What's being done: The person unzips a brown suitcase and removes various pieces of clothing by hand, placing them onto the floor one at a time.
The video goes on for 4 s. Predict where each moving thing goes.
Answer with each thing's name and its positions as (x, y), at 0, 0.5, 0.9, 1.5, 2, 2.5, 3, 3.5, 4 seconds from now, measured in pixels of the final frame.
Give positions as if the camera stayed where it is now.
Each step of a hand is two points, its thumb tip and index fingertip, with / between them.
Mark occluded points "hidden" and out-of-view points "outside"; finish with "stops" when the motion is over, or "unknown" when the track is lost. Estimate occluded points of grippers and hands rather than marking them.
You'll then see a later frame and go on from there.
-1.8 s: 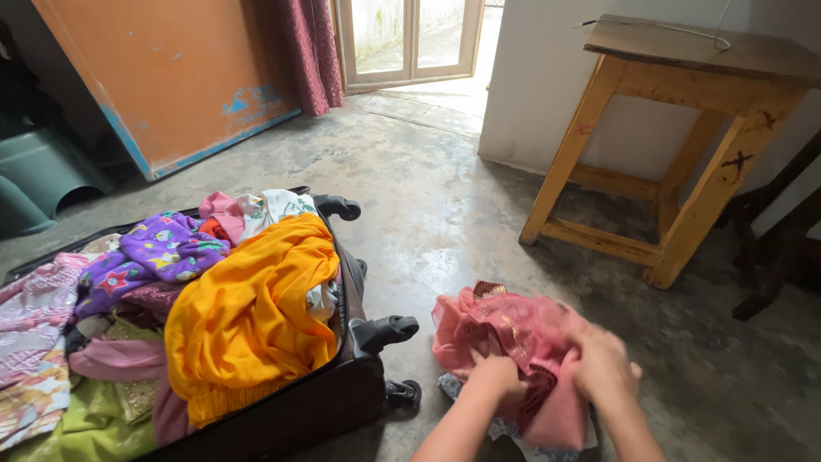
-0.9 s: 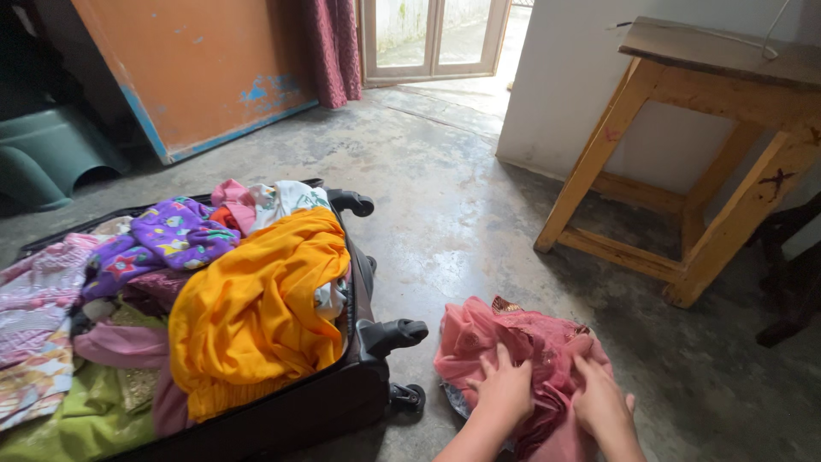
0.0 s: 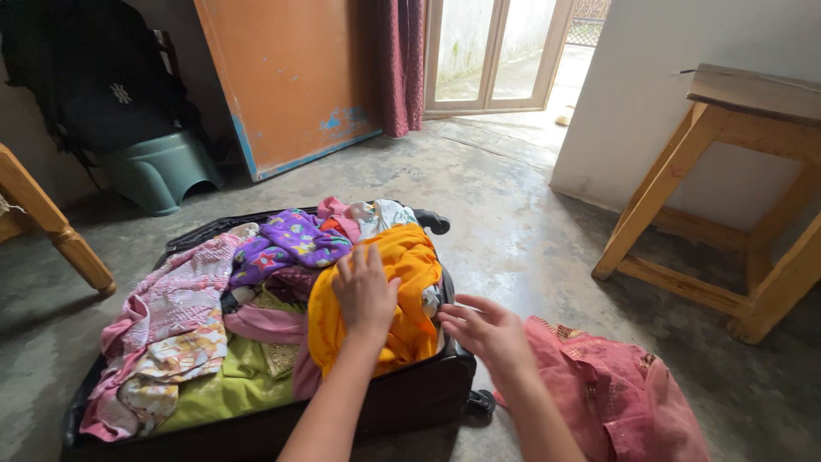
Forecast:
yellow garment: (385, 298) (373, 303) (361, 295) (373, 297) (381, 289) (434, 271) (481, 286) (549, 296) (620, 331)
white garment with leaf print: (382, 216) (382, 216) (382, 216) (382, 216) (382, 216) (367, 238) (377, 253) (376, 244) (384, 263)
left hand: (396, 277)/(376, 251) (356, 288)/(356, 278) (325, 269)/(340, 263) (382, 227)/(394, 215) (355, 284)/(363, 256) (381, 291)/(367, 258) (385, 287)/(362, 254) (412, 303)/(387, 257) (514, 310)/(531, 306)
right hand: (464, 306)/(455, 298) (391, 315)/(390, 258) (395, 268)/(386, 239) (379, 309)/(380, 277) (410, 255)/(412, 238) (484, 254)/(463, 230) (518, 269)/(498, 247) (564, 235)/(546, 215) (639, 288)/(625, 270)

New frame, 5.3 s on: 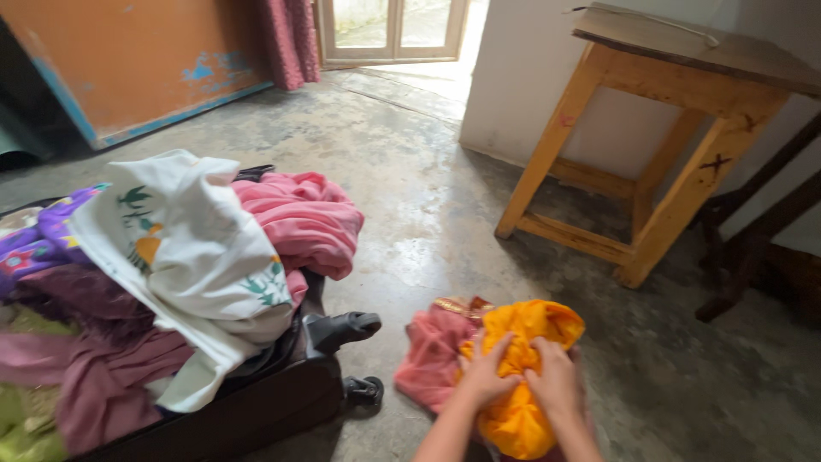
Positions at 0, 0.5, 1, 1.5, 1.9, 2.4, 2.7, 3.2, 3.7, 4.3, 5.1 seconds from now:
yellow garment: (526, 366) (582, 376) (592, 382) stops
white garment with leaf print: (192, 257) (192, 257) (192, 257) (181, 264) (244, 295) (383, 359) (426, 363) (496, 374) (489, 351) (470, 359) (489, 351)
left hand: (520, 383)/(510, 334) (553, 413)/(543, 346) (206, 290)/(186, 244) (135, 301)/(111, 269) (110, 283)/(130, 268) (257, 335)/(321, 337) (336, 335)/(369, 333) (398, 312)/(462, 331) (435, 328)/(440, 316) (457, 397)/(453, 359) (461, 413)/(476, 373)
right hand: (527, 370)/(533, 344) (593, 378)/(607, 355) (241, 305)/(254, 261) (182, 308)/(162, 271) (259, 257)/(248, 214) (433, 289)/(416, 275) (477, 319)/(461, 315) (557, 326)/(540, 329) (535, 321)/(537, 310) (496, 387)/(494, 339) (525, 384)/(519, 338)

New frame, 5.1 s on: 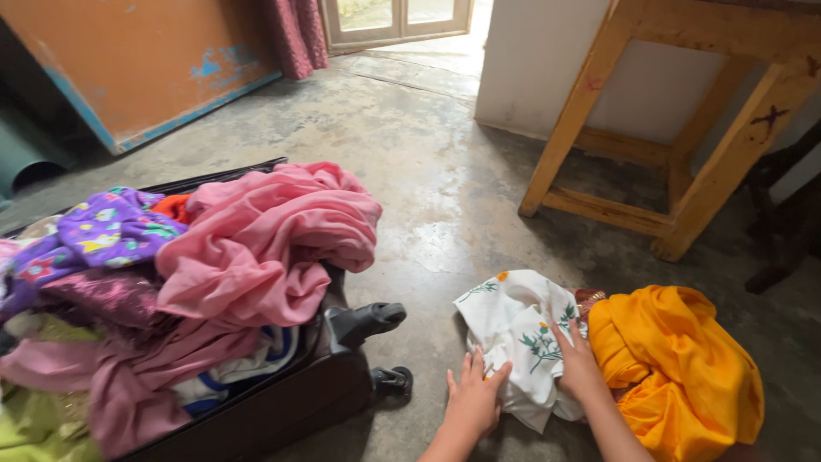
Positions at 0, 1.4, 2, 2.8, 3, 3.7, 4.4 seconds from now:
white garment with leaf print: (522, 340) (455, 414) stops
light pink garment: (272, 241) (273, 252) (182, 318) (199, 352) (188, 343) (245, 392) (569, 346)
left hand: (496, 405)/(510, 364) (242, 294)/(248, 278) (75, 399)/(85, 296) (144, 300)/(185, 277) (87, 306)/(141, 280) (190, 359)/(168, 305) (474, 345)/(493, 299)
right hand: (561, 372)/(553, 325) (291, 313)/(295, 256) (219, 318)/(199, 283) (202, 411)/(234, 315) (240, 406)/(282, 266) (296, 341)/(283, 315) (605, 292)/(567, 280)

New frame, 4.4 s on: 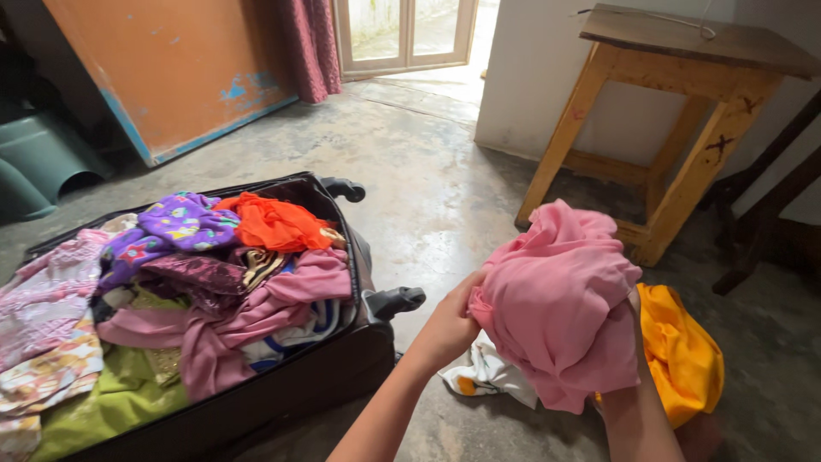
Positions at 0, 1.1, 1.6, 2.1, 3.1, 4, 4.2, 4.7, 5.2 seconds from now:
light pink garment: (561, 305) (503, 344) (497, 337) (497, 342) (434, 353) stops
purple cartoon-print garment: (169, 231) (169, 231) (169, 231) (169, 231) (160, 233) (163, 236) (160, 237) (181, 257) (220, 348)
left hand: (489, 311)/(503, 277) (512, 393)/(514, 350) (499, 375)/(490, 336) (490, 370)/(494, 338) (180, 247)/(169, 216) (136, 282)/(138, 235) (127, 257)/(84, 219) (87, 229)/(101, 233) (140, 367)/(179, 309)
right hand: (588, 273)/(559, 266) (521, 343)/(529, 331) (526, 346)/(531, 326) (535, 340)/(536, 334) (246, 232)/(242, 211) (210, 237)/(187, 216) (199, 246)/(164, 214) (242, 250)/(247, 211) (243, 264)/(225, 246)

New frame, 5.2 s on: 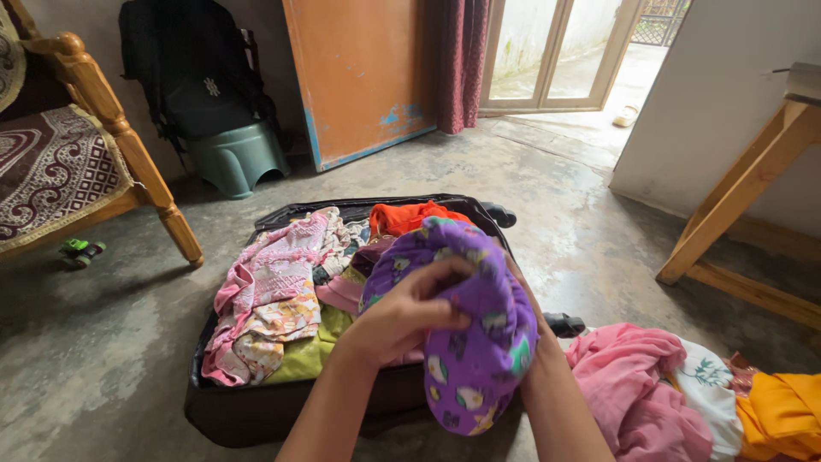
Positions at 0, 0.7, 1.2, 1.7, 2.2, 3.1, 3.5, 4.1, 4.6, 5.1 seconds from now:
purple cartoon-print garment: (468, 321) (623, 354) (711, 408) (666, 414) (663, 415) (660, 409) stops
maroon garment with gold trim: (369, 257) (369, 257) (369, 257) (369, 257) (369, 257) (385, 263) (423, 265) (459, 228) (510, 250) (624, 301)
left hand: (466, 315)/(483, 280) (580, 325)/(593, 316) (659, 351)/(672, 355) (637, 399)/(625, 343) (632, 415)/(629, 368) (438, 279)/(419, 250) (407, 237)/(395, 245) (411, 198)/(436, 211) (450, 215)/(475, 229) (603, 258)/(590, 279)
right hand: (481, 258)/(458, 242) (675, 317)/(682, 265) (788, 391)/(791, 359) (671, 403)/(673, 377) (659, 411)/(660, 387) (459, 287)/(457, 268) (431, 293)/(433, 284) (450, 267)/(431, 253) (519, 229)/(508, 200) (647, 266)/(627, 246)

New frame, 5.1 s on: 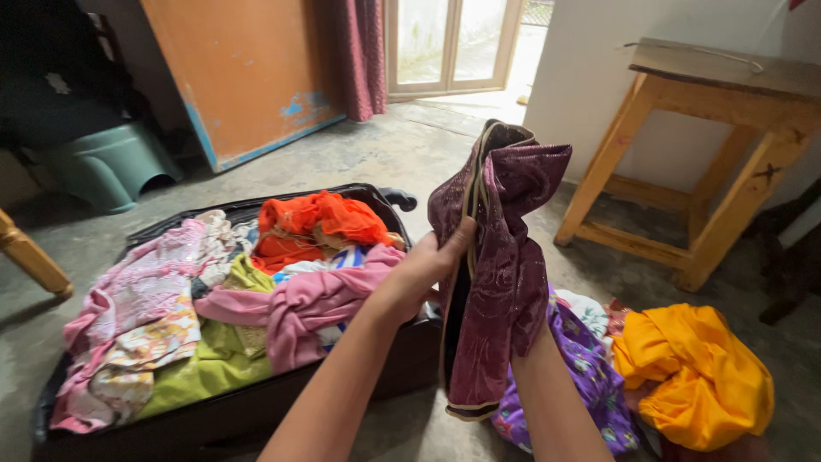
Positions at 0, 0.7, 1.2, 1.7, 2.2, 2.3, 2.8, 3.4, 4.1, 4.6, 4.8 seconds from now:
maroon garment with gold trim: (494, 263) (608, 349) (577, 365) (561, 362) (564, 351) (560, 353) (565, 362) stops
dusty pink knotted cloth: (301, 309) (301, 309) (301, 309) (301, 309) (301, 309) (301, 309) (298, 304) (326, 314) (381, 320) (526, 268) (568, 286)
left hand: (466, 225)/(466, 246) (556, 306)/(568, 308) (553, 354)/(547, 313) (538, 355)/(542, 320) (539, 350)/(543, 315) (531, 333)/(534, 300) (361, 298)/(352, 264) (319, 326)/(320, 308) (334, 339)/(331, 308) (380, 336)/(394, 351) (407, 313)/(421, 333)
right hand: (505, 227)/(489, 210) (671, 329)/(646, 314) (596, 348)/(603, 334) (573, 356)/(578, 344) (584, 346)/(588, 347) (587, 344)/(592, 345) (485, 278)/(494, 269) (346, 331)/(342, 300) (383, 323)/(374, 308) (540, 275)/(528, 254) (603, 294)/(598, 268)

